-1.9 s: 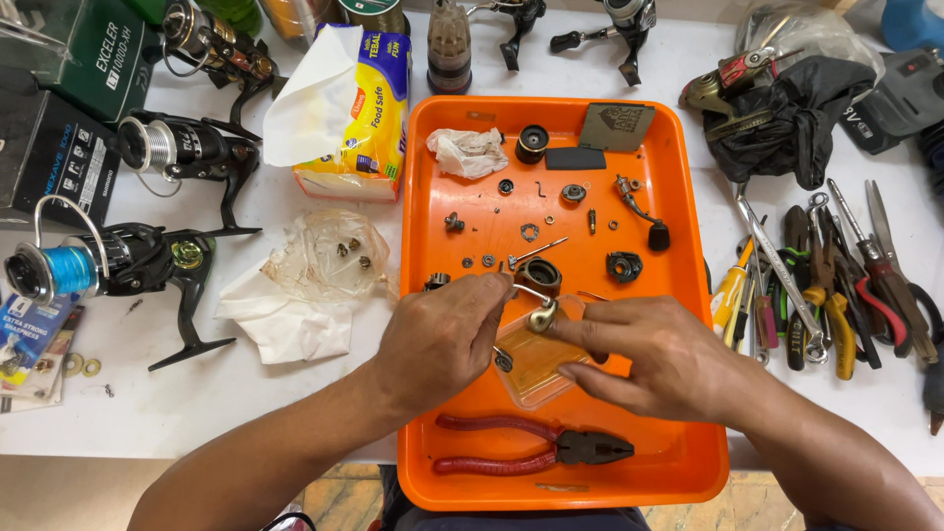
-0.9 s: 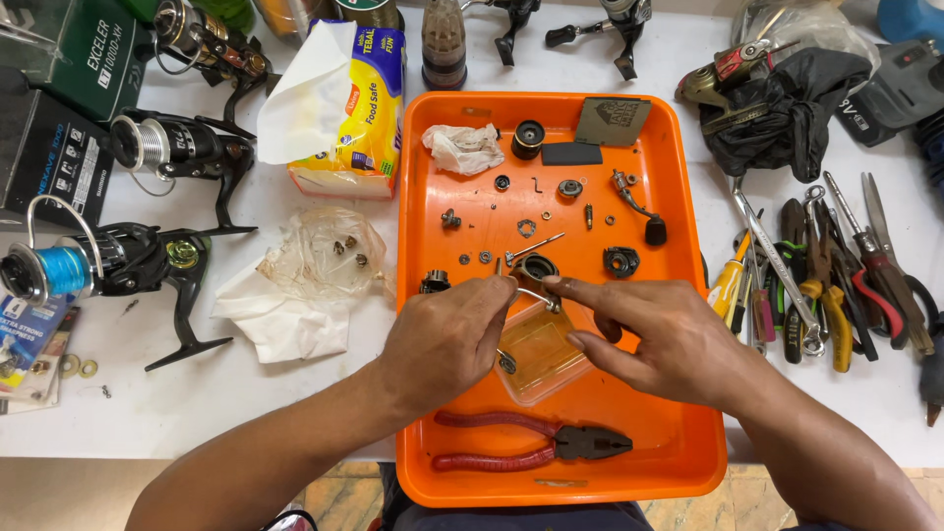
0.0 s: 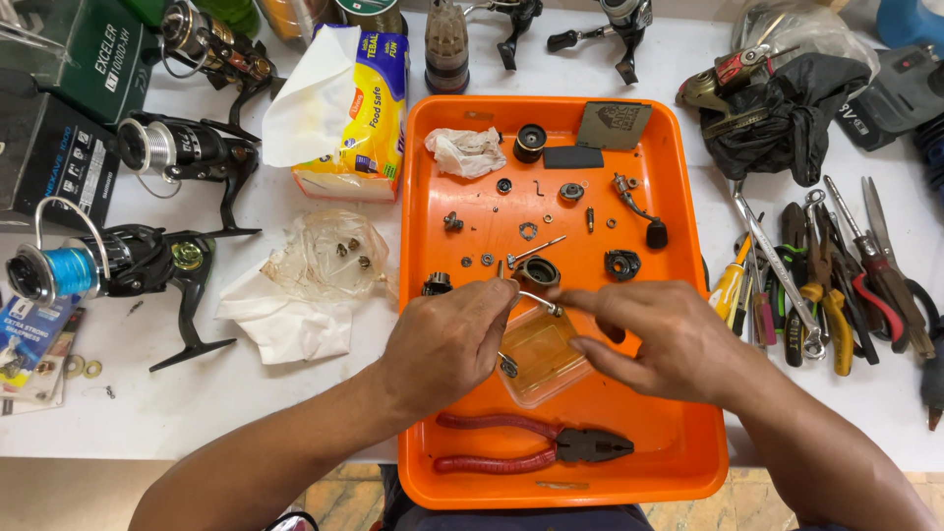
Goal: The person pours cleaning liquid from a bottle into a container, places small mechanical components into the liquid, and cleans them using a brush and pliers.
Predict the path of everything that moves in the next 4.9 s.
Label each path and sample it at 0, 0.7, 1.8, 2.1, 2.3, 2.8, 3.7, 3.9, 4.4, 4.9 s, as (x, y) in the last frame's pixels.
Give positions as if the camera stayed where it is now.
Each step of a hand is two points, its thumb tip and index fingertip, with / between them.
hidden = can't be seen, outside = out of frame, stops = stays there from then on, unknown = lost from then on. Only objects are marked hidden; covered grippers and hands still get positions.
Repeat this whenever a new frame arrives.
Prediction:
curved metal reel bail arm: (527, 296) (525, 297) (524, 295) (524, 294) (526, 296) (522, 293) (528, 351) (527, 355) (523, 366) (519, 375)
left hand: (509, 298)/(510, 316) (505, 295)/(509, 313) (506, 294)/(510, 309) (506, 293)/(510, 305) (507, 294)/(513, 309) (504, 292)/(510, 304) (523, 324)/(517, 337) (528, 334)/(529, 349) (541, 343)/(534, 351) (520, 330)/(520, 336)
right hand: (576, 350)/(553, 301) (569, 368)/(536, 328) (568, 360)/(536, 326) (570, 360)/(535, 320) (575, 336)/(546, 291) (567, 359)/(533, 316) (582, 327)/(554, 286) (579, 328)/(556, 293) (595, 328)/(584, 302) (577, 365)/(587, 348)

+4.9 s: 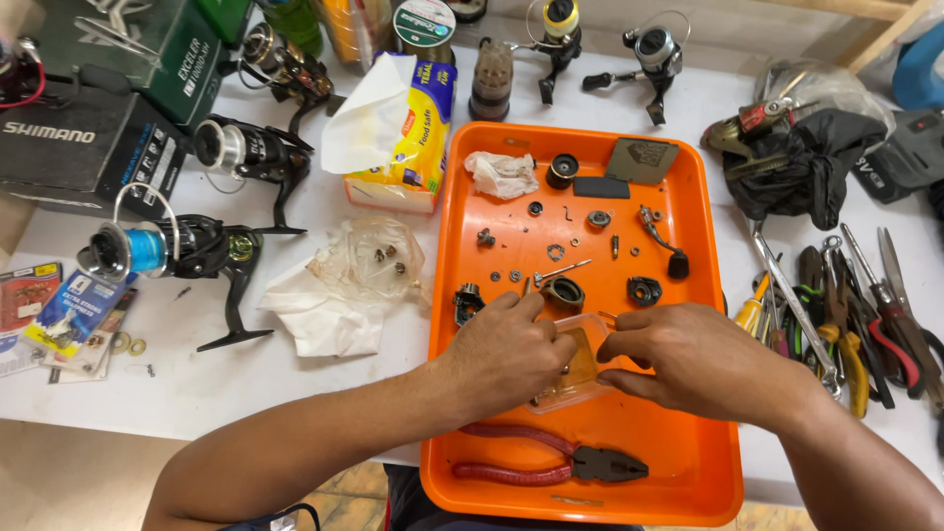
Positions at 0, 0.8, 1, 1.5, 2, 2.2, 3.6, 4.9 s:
curved metal reel bail arm: (543, 386) (554, 367) (553, 364) hidden hidden hidden (549, 360) (561, 352)
white and pink toothbrush: hidden hidden hidden outside outside outside hidden (642, 360)
left hand: (546, 343)/(546, 349) (530, 352)/(529, 350) (563, 348)/(546, 341) (541, 342)/(541, 338) (545, 341)/(535, 336) (535, 339)/(535, 334) (526, 342)/(531, 341) (554, 331)/(549, 348)
right hand: (601, 380)/(611, 366) (542, 118)/(528, 123) outside outside outside outside unknown

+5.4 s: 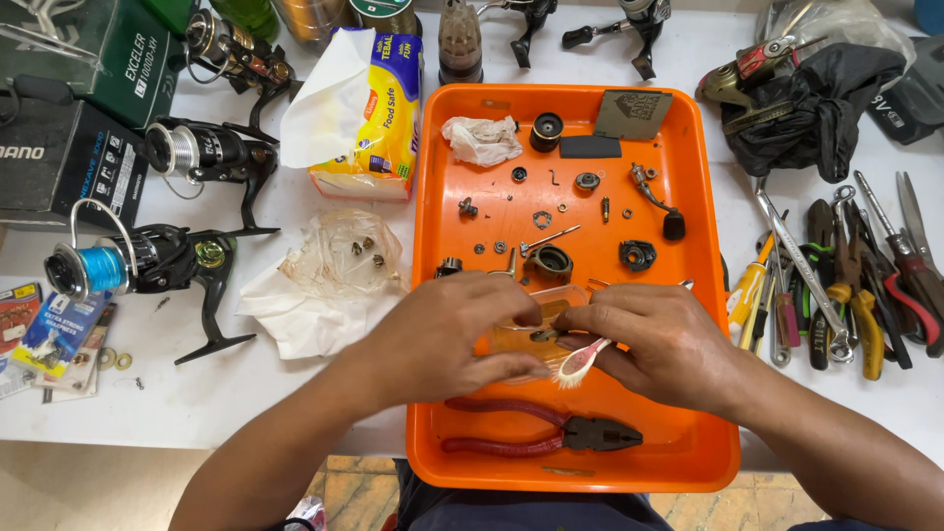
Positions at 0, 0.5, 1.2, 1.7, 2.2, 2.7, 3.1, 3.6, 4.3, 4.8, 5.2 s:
white and pink toothbrush: (622, 330) (631, 324) (620, 338) (633, 334) (607, 346) (597, 358) (622, 356) (611, 331) (608, 345) (580, 374) (598, 380)
left hand: (539, 368)/(541, 322) (532, 338)/(514, 334) (537, 325)/(512, 327) (534, 323)/(513, 324) (533, 324)/(515, 329) (536, 325)/(518, 325) (530, 322)/(511, 318) (532, 316)/(517, 310) (534, 318)/(517, 323) stops
right hand: (569, 338)/(558, 325) (675, 336)/(599, 312) (636, 339)/(622, 345) (630, 345)/(639, 324) (656, 371)/(581, 307) (624, 391)/(575, 326) (666, 387)/(608, 362) (628, 359)/(616, 341) (592, 353)/(586, 338) (572, 382)/(565, 362) (577, 386)/(574, 369)

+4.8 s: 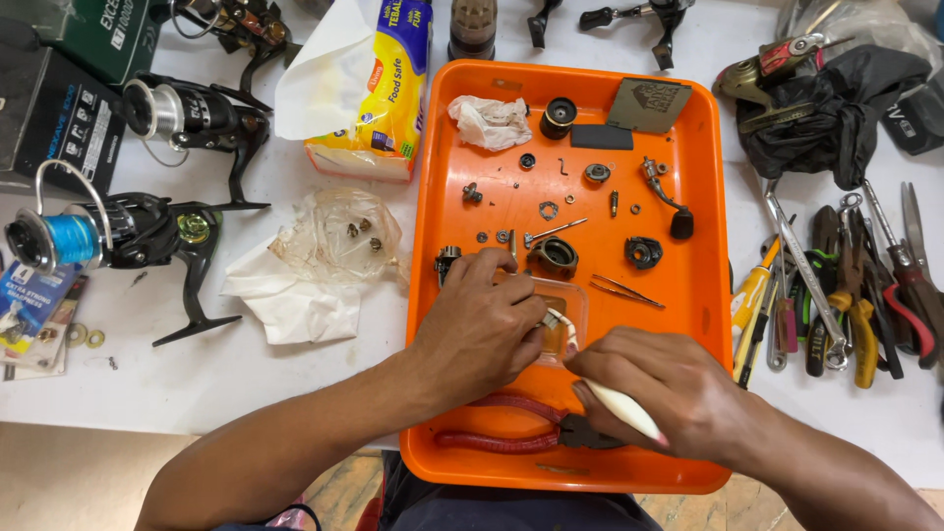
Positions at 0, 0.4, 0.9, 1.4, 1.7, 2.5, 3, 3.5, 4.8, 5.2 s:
white and pink toothbrush: (588, 378) (608, 384) (612, 389) (602, 387) (623, 372) (626, 368) (617, 361) (595, 369) (633, 325) (624, 320)
left hand: (540, 322)/(528, 318) (541, 321)/(525, 322) (536, 322)/(520, 328) (535, 320)/(518, 324) (539, 315)/(522, 320) (534, 315)/(521, 315) (526, 314)/(515, 315) (530, 318)/(515, 318) (542, 295)/(523, 298) (543, 299)/(528, 296)
right hand: (582, 387)/(576, 366) (587, 391)/(584, 373) (593, 401)/(592, 378) (589, 397)/(587, 374) (609, 376)/(599, 358) (613, 376)/(598, 365) (609, 368)/(596, 361) (597, 374)/(584, 360) (626, 333)/(614, 327) (619, 322)/(612, 326)

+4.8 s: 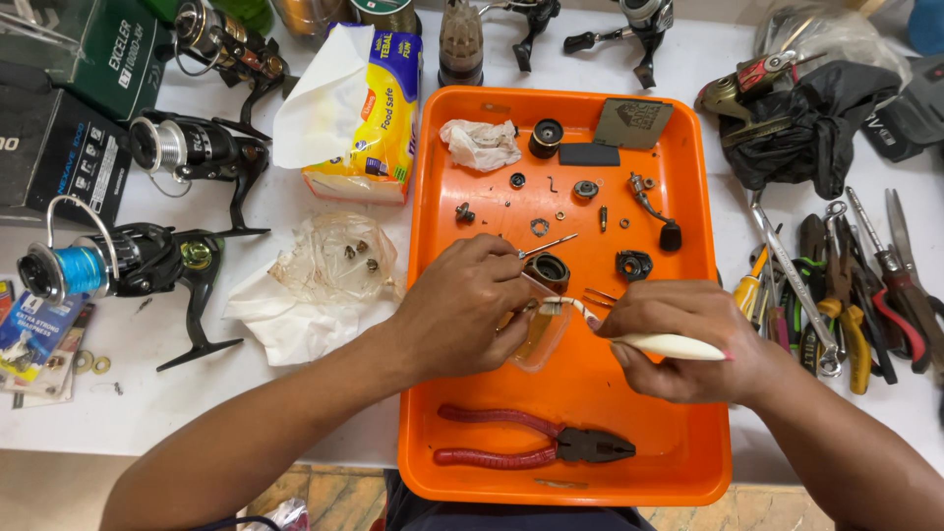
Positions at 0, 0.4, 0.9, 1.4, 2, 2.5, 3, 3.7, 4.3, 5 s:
white and pink toothbrush: (617, 336) (610, 331) (612, 371) (597, 373) (626, 363) (598, 377) (593, 374) (610, 382) (582, 367) (605, 386)
right hand: (610, 345)/(599, 339) (604, 334)/(598, 338) (609, 374)/(599, 359) (595, 368)/(583, 357) (615, 367)/(603, 359) (588, 382)/(585, 364) (581, 378)/(581, 369) (598, 387)/(587, 365) (575, 371)/(573, 361) (595, 399)/(586, 373)

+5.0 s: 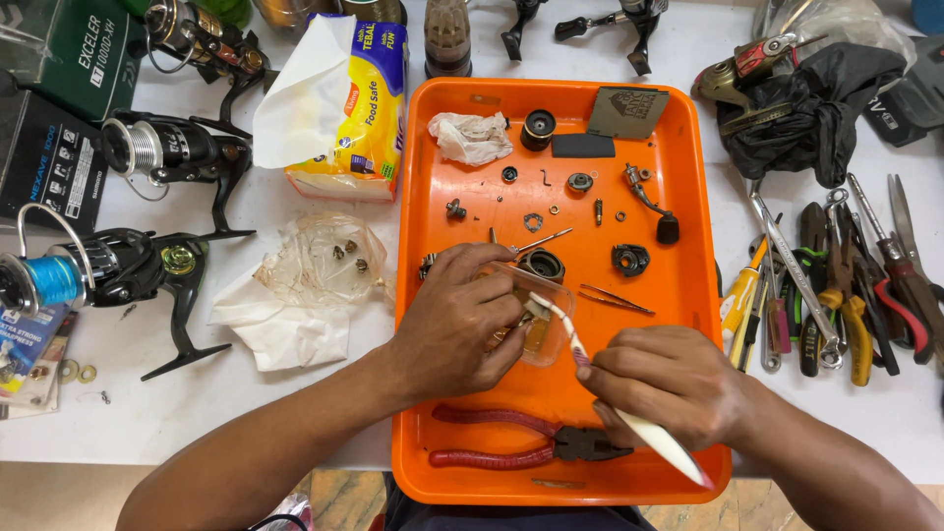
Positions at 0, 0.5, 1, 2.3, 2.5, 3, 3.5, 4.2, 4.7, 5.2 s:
white and pink toothbrush: (600, 389) (582, 371) (599, 391) (599, 391) (581, 373) (599, 385) (586, 386) (616, 384) (599, 404) (632, 339)
left hand: (524, 324)/(504, 327) (524, 322)/(505, 325) (522, 321)/(499, 327) (524, 318)/(502, 324) (523, 321)/(503, 326) (522, 322)/(503, 327) (523, 326)/(505, 328) (521, 326)/(503, 329) (523, 326)/(504, 328) (531, 348)/(518, 345)
right hand: (590, 403)/(580, 375) (576, 373)/(572, 367) (590, 399)/(582, 376) (587, 410)/(581, 376) (573, 379)/(571, 369) (594, 397)/(582, 374) (585, 403)/(574, 376) (609, 389)/(597, 373) (581, 404)/(587, 390) (624, 340)/(608, 340)

